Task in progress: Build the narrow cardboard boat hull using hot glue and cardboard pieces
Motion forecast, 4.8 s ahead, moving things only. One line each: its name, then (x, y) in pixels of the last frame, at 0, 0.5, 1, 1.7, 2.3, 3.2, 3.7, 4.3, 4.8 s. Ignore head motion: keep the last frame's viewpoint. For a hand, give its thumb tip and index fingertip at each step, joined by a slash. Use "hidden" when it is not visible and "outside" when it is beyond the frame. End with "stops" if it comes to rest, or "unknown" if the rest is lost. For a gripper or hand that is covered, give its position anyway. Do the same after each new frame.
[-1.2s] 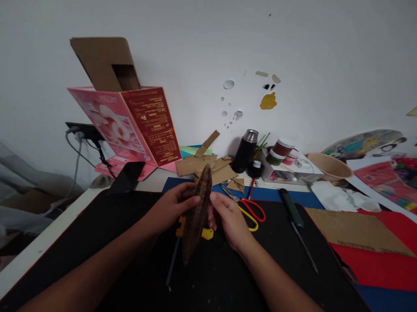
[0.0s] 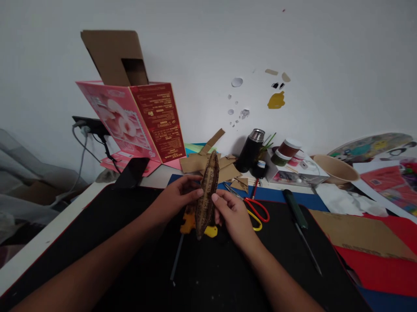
narrow cardboard boat hull: (207, 195) (209, 193) (210, 192) (209, 190) (211, 183) (203, 171) (202, 173) (201, 174) (195, 171)
left hand: (205, 191)/(203, 181) (207, 194)/(207, 188) (206, 193)/(206, 188) (206, 192)/(204, 184) (206, 194)/(205, 186) (202, 186)/(198, 178) (201, 185)/(197, 178) (200, 183)/(197, 180) (195, 178)/(195, 176)
right hand: (211, 194)/(208, 196) (216, 191)/(208, 193) (217, 190)/(207, 191) (210, 196)/(206, 193) (213, 193)/(209, 197) (213, 193)/(207, 198) (205, 201)/(207, 210) (205, 200)/(207, 212) (227, 184)/(229, 200)

